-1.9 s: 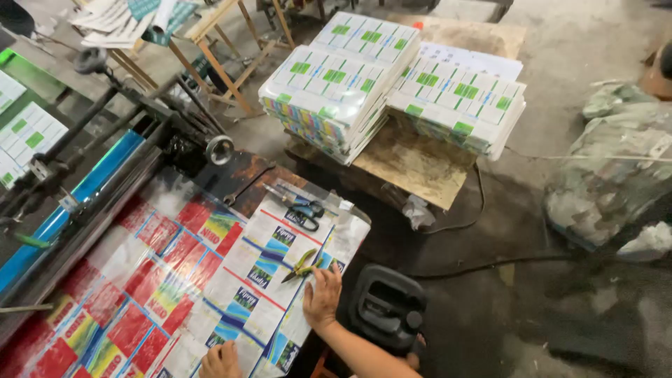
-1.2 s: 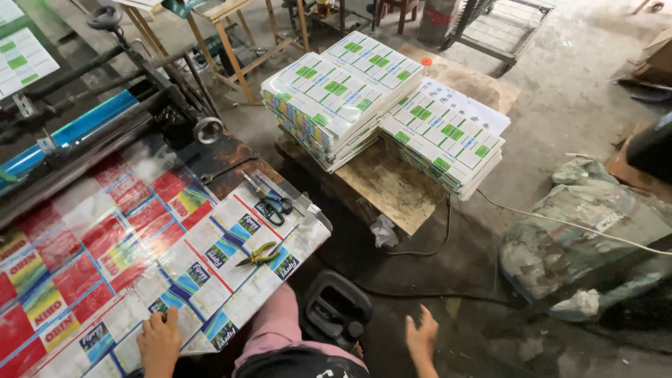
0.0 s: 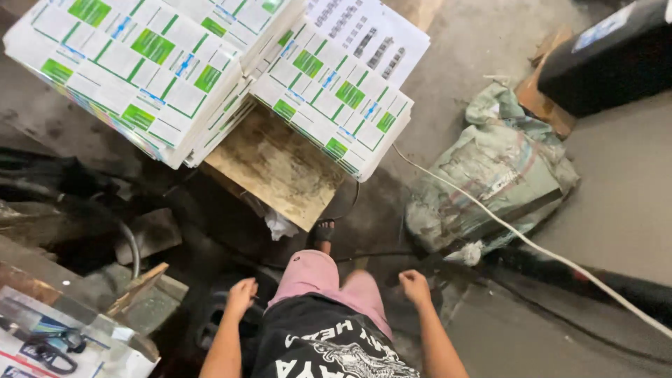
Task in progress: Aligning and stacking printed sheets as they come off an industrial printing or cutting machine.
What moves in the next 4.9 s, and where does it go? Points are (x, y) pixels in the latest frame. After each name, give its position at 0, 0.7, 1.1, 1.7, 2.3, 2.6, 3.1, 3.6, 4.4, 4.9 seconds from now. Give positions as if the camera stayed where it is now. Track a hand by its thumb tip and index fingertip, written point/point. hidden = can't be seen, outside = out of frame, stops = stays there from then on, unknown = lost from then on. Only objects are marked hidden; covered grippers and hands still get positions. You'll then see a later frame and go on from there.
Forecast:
stack of green and white printed sheets: (331, 97) (348, 118) (351, 112) (349, 111) (349, 113) (352, 111) (343, 105) (350, 101) (379, 97) (308, 255)
left hand: (255, 277)/(259, 276) (374, 182)/(371, 195) (378, 170)/(377, 179) (376, 173)/(377, 181) (373, 173)/(373, 186) (373, 170)/(366, 189) (363, 158)/(355, 182) (375, 165)/(354, 167) (378, 138)/(352, 141) (363, 307)/(330, 298)
right hand: (399, 274)/(400, 276) (420, 98)/(428, 88) (406, 97)/(420, 82) (404, 102)/(418, 88) (408, 108)/(423, 98) (408, 110)/(425, 98) (399, 105)/(405, 100) (405, 104)/(412, 100) (413, 70)/(407, 67) unknown

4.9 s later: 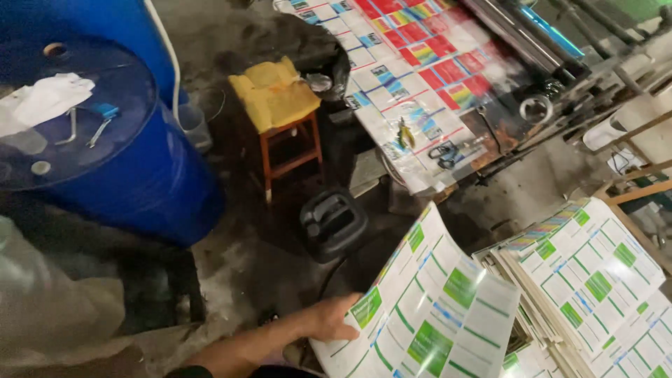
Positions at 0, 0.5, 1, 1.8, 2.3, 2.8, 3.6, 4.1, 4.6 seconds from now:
stack of green and white printed sheets: (430, 310) (383, 117) (323, 75) (388, 28) (375, 22) (386, 18) stops
stack of green and white printed sheets: (525, 363) (525, 363) (525, 363) (525, 363) (525, 363) (525, 363) (525, 363) (525, 363) (485, 340)
left hand: (355, 335)/(367, 304) (218, 110)/(235, 85) (254, 20)/(266, 15) outside outside outside (349, 253)/(354, 255) (401, 327)/(397, 324) (416, 333)/(410, 317)

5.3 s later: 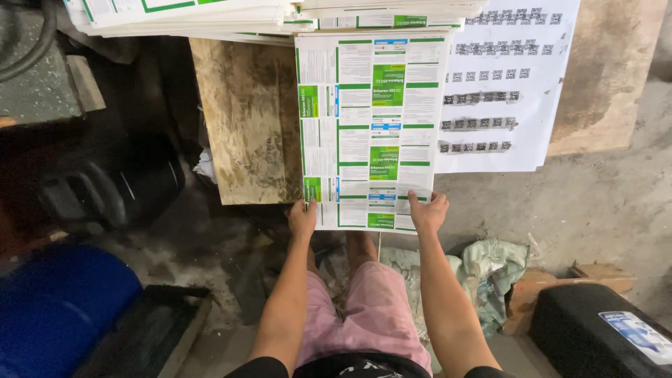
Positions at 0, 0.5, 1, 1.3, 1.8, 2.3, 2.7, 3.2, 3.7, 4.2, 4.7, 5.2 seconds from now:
stack of green and white printed sheets: (370, 131) (371, 128) (369, 131) (372, 147) (393, 209) (174, 272) outside outside outside outside outside outside
left hand: (314, 198)/(310, 201) (313, 194)/(309, 199) (312, 192)/(303, 196) (318, 199)/(308, 194) (349, 234)/(328, 204) (181, 363)/(155, 329) outside outside outside outside outside outside
right hand: (410, 193)/(432, 195) (410, 182)/(429, 190) (402, 187)/(415, 184) (407, 201)/(416, 200) (445, 229)/(449, 214) (279, 254)/(289, 221) (9, 307)/(17, 272) outside outside outside outside outside

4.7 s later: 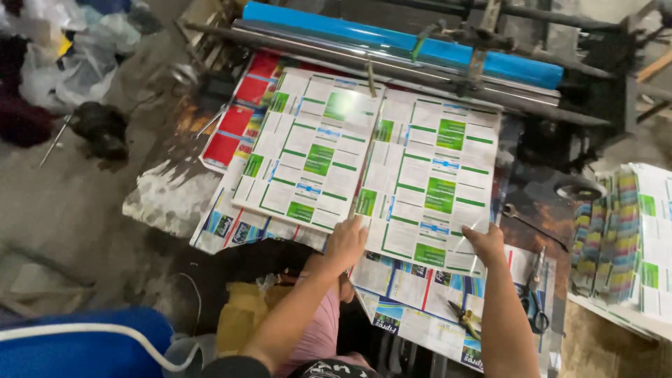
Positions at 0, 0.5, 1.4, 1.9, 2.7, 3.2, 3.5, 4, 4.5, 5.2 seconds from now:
stack of green and white printed sheets: (310, 149) (310, 149) (310, 149) (319, 148) (312, 154) (305, 141) (315, 138) (319, 134) (321, 136) (315, 142)
stack of green and white printed sheets: (430, 181) (438, 180) (441, 175) (435, 187) (443, 192) (451, 189) (454, 188) (440, 184) stops
wooden stool with yellow padded seat: (250, 315) (242, 327) (250, 320) (226, 284) (226, 284) (226, 284) (226, 284) (226, 284) (226, 284) hidden
left hand: (362, 229)/(360, 221) (293, 294)/(289, 296) (255, 325)/(247, 299) (246, 176)/(237, 178) (246, 176)/(248, 174) (244, 170)/(244, 170) (250, 165)/(247, 164) (255, 158)/(242, 157) (251, 160)/(246, 158) (254, 171)/(251, 165)
right hand: (458, 225)/(479, 223) (456, 224)/(470, 225) (468, 219)/(478, 211) (454, 223)/(472, 226) (451, 231)/(467, 233) (465, 229)/(477, 232) (466, 231)/(480, 237) (343, 195)/(364, 185) (326, 176)/(352, 187) (323, 182)/(338, 180)

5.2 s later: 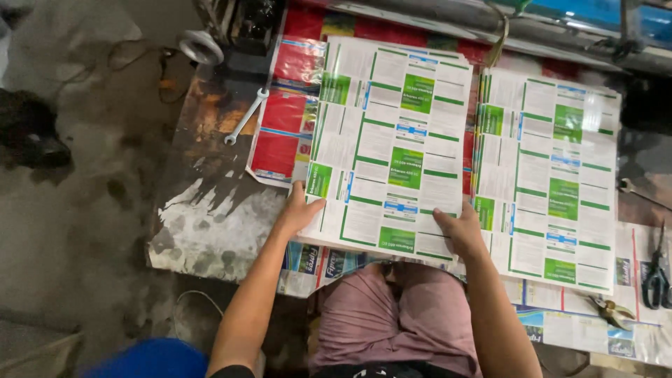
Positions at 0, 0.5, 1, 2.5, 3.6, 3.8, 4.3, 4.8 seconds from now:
stack of green and white printed sheets: (391, 150) (387, 160) (382, 160) (389, 149) (407, 156) stops
stack of green and white printed sheets: (546, 178) (546, 178) (546, 178) (546, 178) (560, 202) (564, 199) (572, 199) (567, 196)
left hand: (325, 204)/(310, 191) (312, 229)/(296, 206) (310, 222)/(292, 201) (320, 194)/(302, 171) (515, 267)/(477, 246) (516, 262)/(477, 244) (513, 246)/(501, 246) (506, 260)/(488, 237)
right hand: (430, 211)/(443, 203) (424, 234)/(437, 234) (420, 229)/(437, 229) (435, 207)/(448, 213) (608, 269)/(630, 282) (615, 268)/(637, 281) (619, 265)/(628, 274) (606, 270)/(618, 267)

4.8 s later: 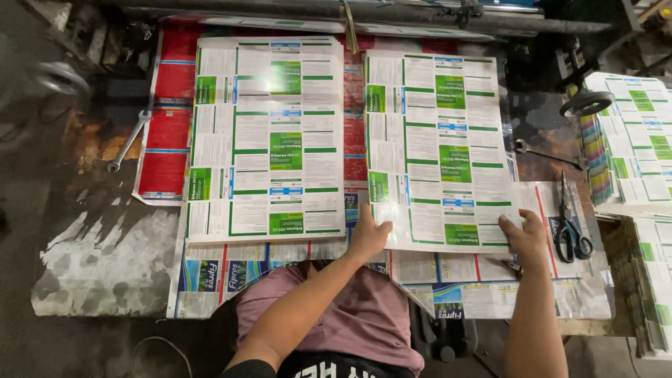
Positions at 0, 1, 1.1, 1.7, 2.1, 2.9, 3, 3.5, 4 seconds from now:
stack of green and white printed sheets: (439, 150) (427, 173) stops
single green and white printed sheet: hidden hidden hidden hidden (434, 145) (434, 148) (432, 146) (431, 149) (431, 119)
left hand: (393, 225)/(379, 207) (279, 245)/(283, 227) (274, 239)/(279, 225) (272, 229)/(273, 217) (271, 227)/(269, 221) (273, 232)/(270, 223) (272, 232)/(270, 223) (266, 229)/(267, 221) (265, 226)/(265, 223)
right hand: (501, 216)/(515, 211) (397, 240)/(412, 216) (398, 244)/(414, 219) (413, 245)/(414, 226) (417, 248)/(412, 235) (429, 239)/(431, 237) (444, 223)/(445, 230) (430, 241)/(413, 236) (431, 198)/(418, 196)

